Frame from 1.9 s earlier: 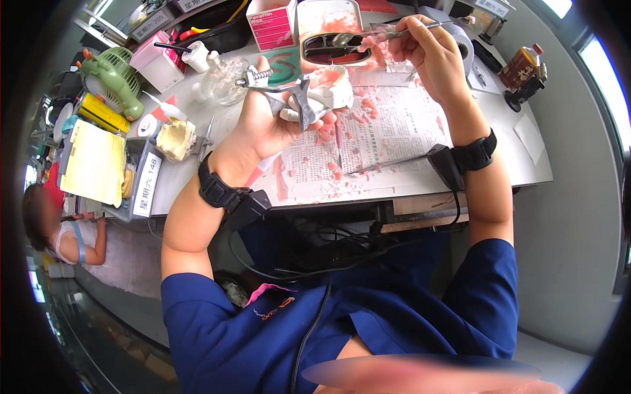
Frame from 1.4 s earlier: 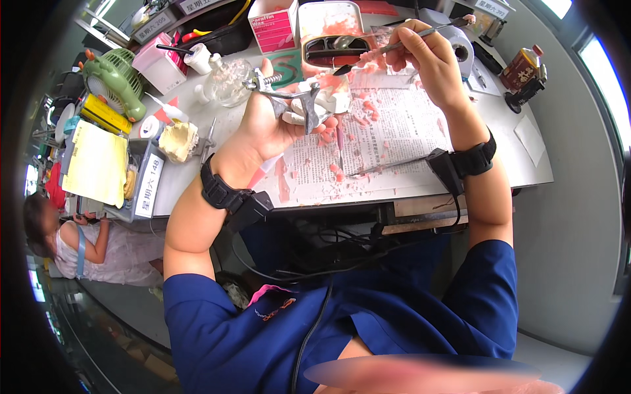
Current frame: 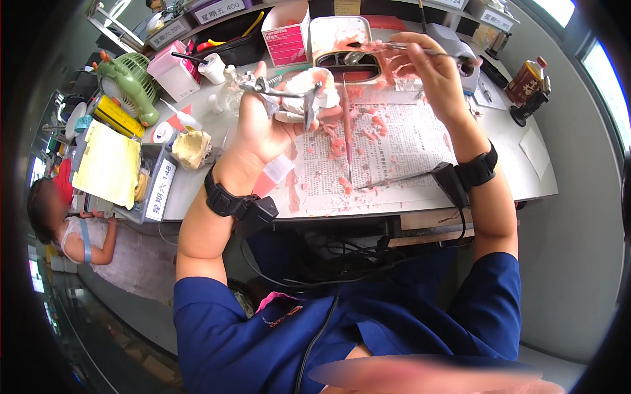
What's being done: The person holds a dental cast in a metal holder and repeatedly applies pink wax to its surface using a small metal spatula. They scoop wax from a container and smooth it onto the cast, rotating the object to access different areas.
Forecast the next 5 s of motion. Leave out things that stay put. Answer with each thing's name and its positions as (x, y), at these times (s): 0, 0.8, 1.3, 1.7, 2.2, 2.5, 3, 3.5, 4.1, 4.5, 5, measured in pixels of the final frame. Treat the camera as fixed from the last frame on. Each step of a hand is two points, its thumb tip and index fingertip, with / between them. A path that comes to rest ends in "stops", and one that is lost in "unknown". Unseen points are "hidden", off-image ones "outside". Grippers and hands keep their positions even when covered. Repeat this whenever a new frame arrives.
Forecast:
white dental cast in metal articulator: (302, 96) (272, 79) (292, 86) (301, 95) (314, 109) (315, 110) (316, 107) (322, 113) (328, 117) (335, 116) (337, 117)
wax-coated metal spatula: (406, 48) (364, 86) (403, 59) (402, 63) (401, 60) (400, 65) (402, 60) (403, 64) (404, 58) (410, 59) (401, 69)
pink-handled carving knife: (347, 130) (352, 135) (354, 154) stops
left hand: (259, 60)/(321, 73) (240, 62)/(284, 57) (262, 64)/(306, 68) (274, 65)/(314, 74) (292, 74)/(330, 92) (293, 75)/(329, 90) (296, 81)/(321, 85) (305, 92)/(328, 98) (308, 95)/(323, 87) (313, 96)/(327, 90) (311, 97)/(327, 91)
right hand: (412, 45)/(391, 39) (358, 103)/(349, 90) (405, 51)/(386, 57) (405, 54)/(392, 62) (416, 46)/(397, 56) (411, 50)/(396, 61) (405, 51)/(390, 58) (407, 50)/(393, 64) (408, 49)/(394, 59) (413, 48)/(398, 57) (402, 58)/(389, 70)

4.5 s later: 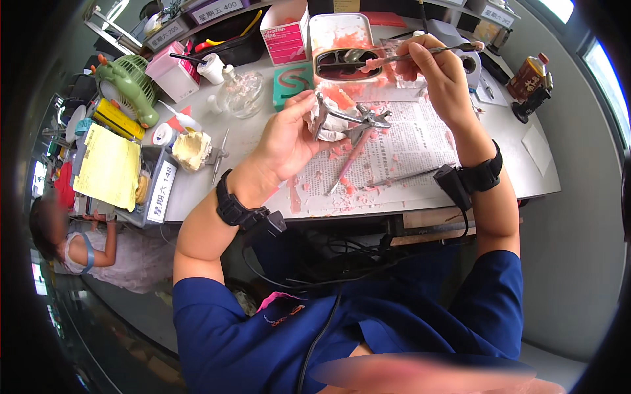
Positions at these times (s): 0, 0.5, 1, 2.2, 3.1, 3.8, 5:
wax-coated metal spatula: (410, 56) (401, 67) (409, 60) (406, 67) (400, 66) (404, 63) (396, 67)
left hand: (313, 95)/(326, 89) (310, 96)/(327, 90) (308, 95)/(323, 87) (305, 92)/(310, 91) (299, 74)/(334, 86) (300, 73)/(333, 85) (293, 68)/(334, 85)
right hand: (413, 45)/(398, 55) (402, 55)/(389, 67) (410, 50)/(397, 61) (411, 52)/(396, 65) (413, 48)/(400, 60) (424, 48)/(406, 57) (409, 50)/(396, 58)

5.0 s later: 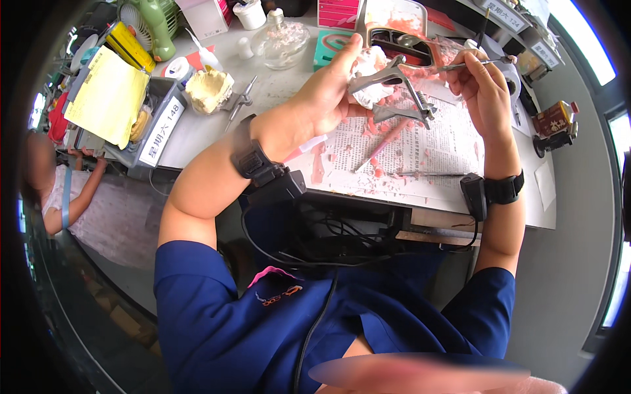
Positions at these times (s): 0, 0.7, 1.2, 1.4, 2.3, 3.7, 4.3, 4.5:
white dental cast in metal articulator: (380, 83) (374, 83) (368, 82) (368, 84) (364, 90) stops
wax-coated metal spatula: (454, 67) (449, 67) (468, 55) (479, 62) (464, 58) (462, 72) (471, 60) (471, 60)
left hand: (358, 31)/(389, 62) (349, 29)/(383, 60) (343, 33)/(382, 61) (340, 31)/(385, 61) (338, 31)/(384, 59) (339, 31)/(383, 56) (343, 29)/(390, 61) (344, 29)/(392, 61)
right hand: (472, 57)/(457, 59) (472, 56)/(455, 59) (492, 53)/(477, 50) (491, 53)/(476, 55) (481, 54)/(464, 53) (491, 57)/(472, 62) (487, 52)/(472, 55) (487, 52)/(471, 54)

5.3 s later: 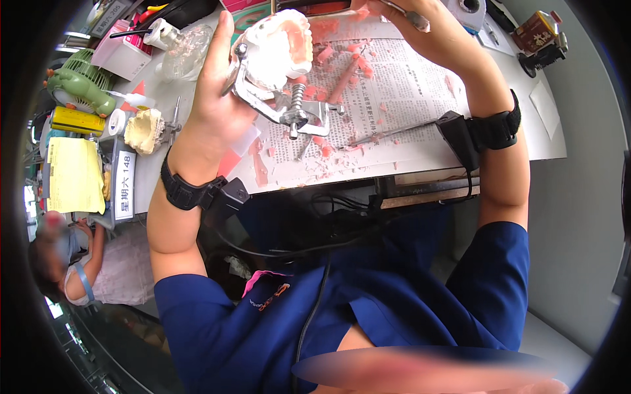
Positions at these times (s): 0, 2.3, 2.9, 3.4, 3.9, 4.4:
white dental cast in metal articulator: (278, 61) (280, 56) (274, 58) (263, 71) (259, 55) (272, 58)
wax-coated metal spatula: (386, 4) (366, 31) stops
left hand: (223, 20)/(295, 26) (217, 9)/(296, 18) (213, 16)/(286, 14) (205, 27)/(273, 14) (203, 7)/(294, 1) (208, 15)/(286, 7)

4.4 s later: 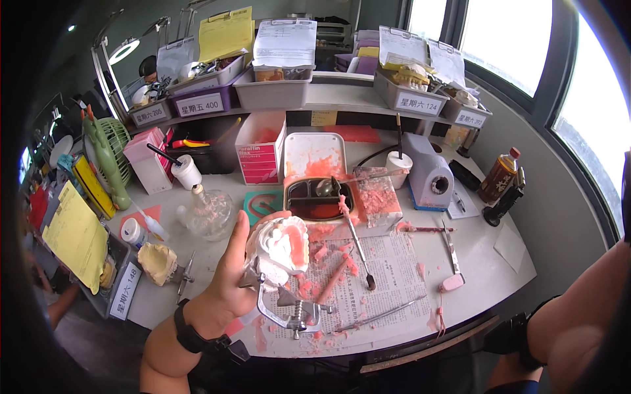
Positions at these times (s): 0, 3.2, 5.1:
white dental cast in metal articulator: (280, 258) (279, 250) (277, 240)

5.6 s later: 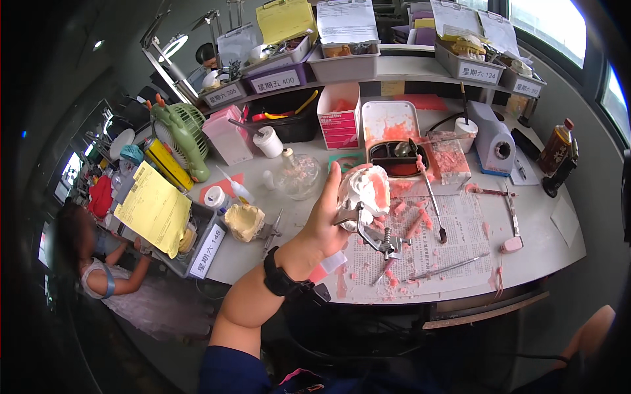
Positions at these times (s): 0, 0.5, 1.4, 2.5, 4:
white dental cast in metal articulator: (365, 201) (367, 201) (365, 198) (360, 189) (384, 207)
wax-coated metal spatula: (431, 194) (431, 194) (431, 194) (431, 194) (454, 160)
left hand: (329, 162)/(376, 172) (330, 160)/(379, 169) (332, 161)/(378, 170) (329, 160)/(373, 167) (369, 184)/(384, 185)

